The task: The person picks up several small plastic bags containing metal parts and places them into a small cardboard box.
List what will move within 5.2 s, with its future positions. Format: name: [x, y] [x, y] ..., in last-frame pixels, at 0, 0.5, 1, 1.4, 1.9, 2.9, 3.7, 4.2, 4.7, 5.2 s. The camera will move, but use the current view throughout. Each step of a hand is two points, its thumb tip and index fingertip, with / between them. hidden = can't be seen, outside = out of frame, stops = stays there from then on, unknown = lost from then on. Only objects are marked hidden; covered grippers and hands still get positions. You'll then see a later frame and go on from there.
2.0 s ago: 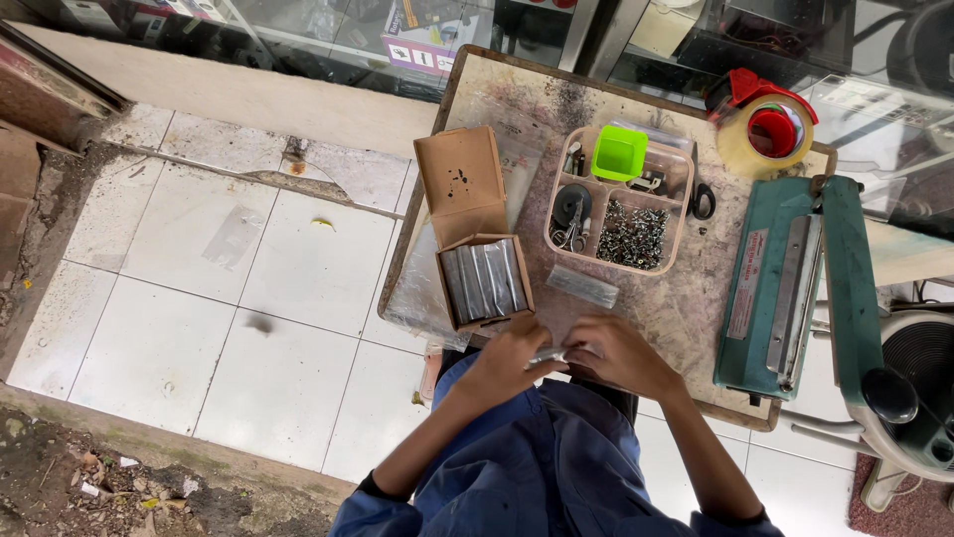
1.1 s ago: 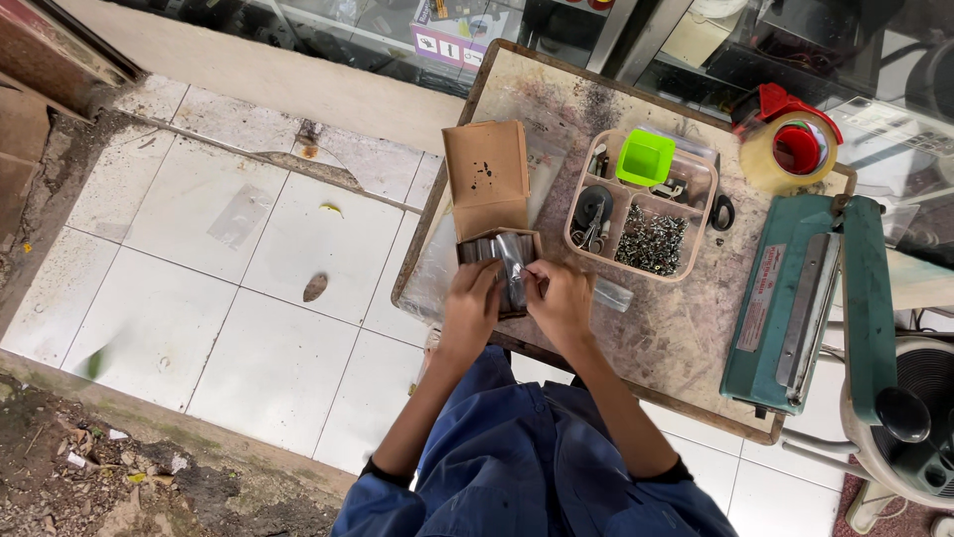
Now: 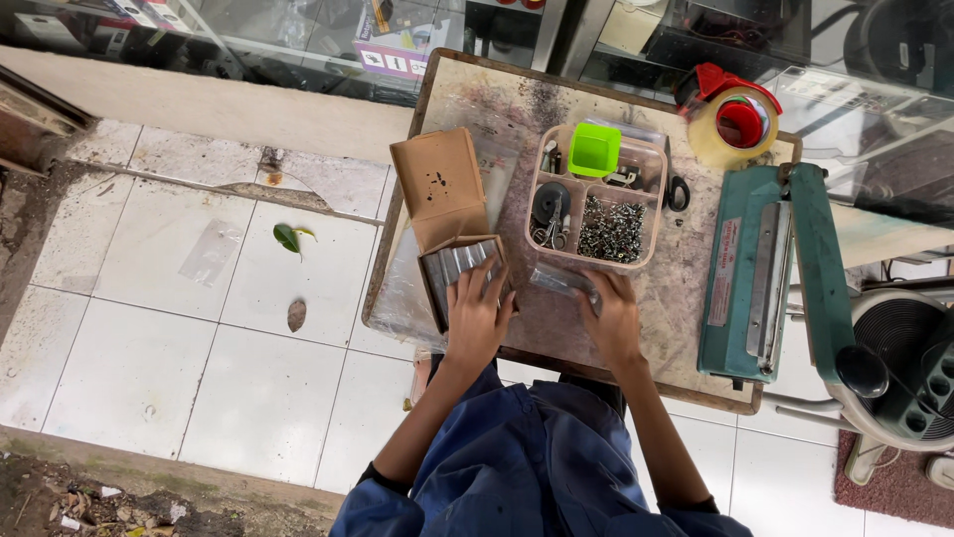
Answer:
small clear plastic bag of metal parts: [563, 282] [582, 304] [581, 319] [589, 315] [585, 307] [588, 320] [588, 321] [589, 319] [587, 311] [585, 310]
left hand: [511, 291]/[506, 270] [565, 312]/[578, 302] [550, 307]/[564, 293] [576, 296]/[584, 297] [579, 277]/[578, 281] [564, 318]/[555, 316] [564, 330]/[574, 325] [560, 325]/[565, 313] [560, 314]/[559, 296] [572, 321]/[569, 312]
right hand: [577, 291]/[581, 273] [592, 318]/[590, 308] [577, 328]/[582, 324] [572, 333]/[579, 324] [570, 320]/[564, 309] [593, 324]/[597, 318] [597, 327]/[593, 321] [599, 329]/[593, 308] [612, 313]/[607, 305] [594, 323]/[587, 315]

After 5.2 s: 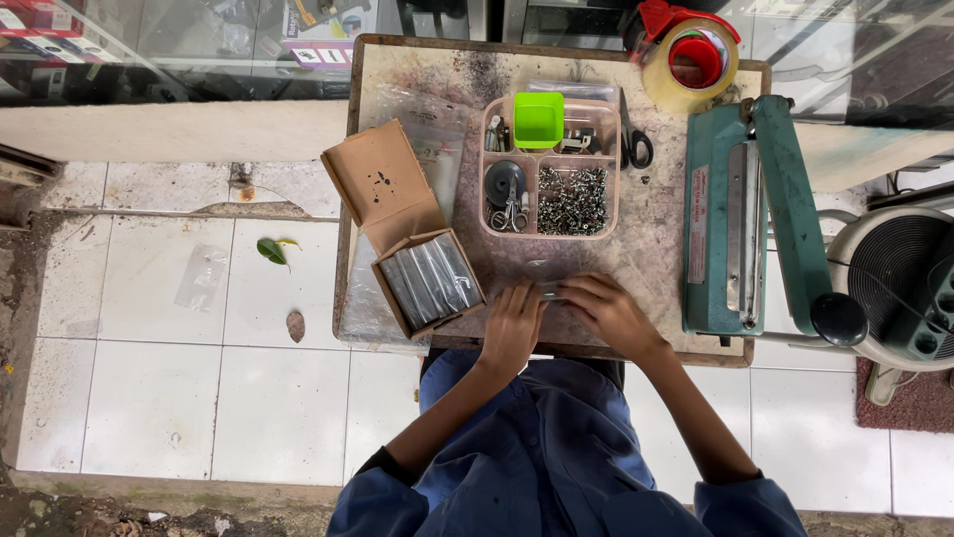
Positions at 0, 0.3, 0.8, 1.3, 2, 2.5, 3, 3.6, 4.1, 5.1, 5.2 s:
small clear plastic bag of metal parts: [552, 291] [544, 287] [548, 286] [557, 292] [561, 290] [562, 295] [551, 317] [434, 271] [445, 271] stops
left hand: [545, 301]/[541, 292] [536, 298]/[541, 283] [539, 295]/[545, 287] [534, 297]/[542, 285] [534, 293]/[526, 291] [542, 301]/[531, 298] [537, 313]/[535, 319] [416, 245]/[415, 242] [446, 288]/[444, 256] [456, 337]/[367, 270] [443, 328]/[357, 266]
right hand: [565, 301]/[556, 294] [559, 299]/[548, 296] [553, 299]/[547, 297] [581, 290]/[570, 274] [586, 281]/[589, 272] [580, 299]/[589, 289] [561, 323]/[562, 313] [443, 277]/[445, 276] [452, 280]/[456, 281] [466, 282]/[479, 256] [473, 280]/[474, 264]

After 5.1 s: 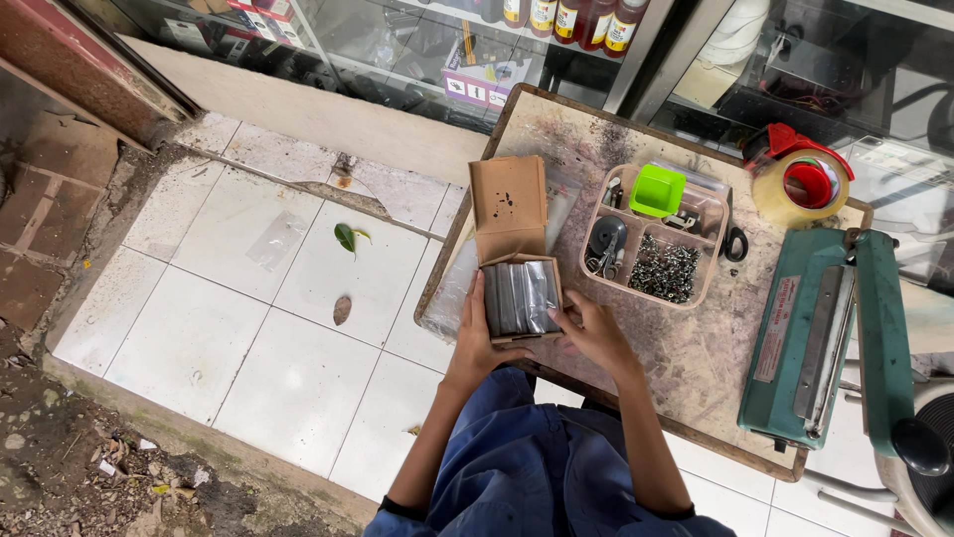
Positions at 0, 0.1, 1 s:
small brown cardboard box with open lid: [517, 270] [519, 270] [539, 163]
small clear plastic bag of metal parts: [540, 295] [541, 297] [553, 190]
left hand: [534, 355]/[479, 271] [524, 343]/[471, 265] [521, 325]/[479, 259]
right hand: [553, 311]/[566, 294] [556, 312]/[558, 299] [562, 214]/[566, 183]

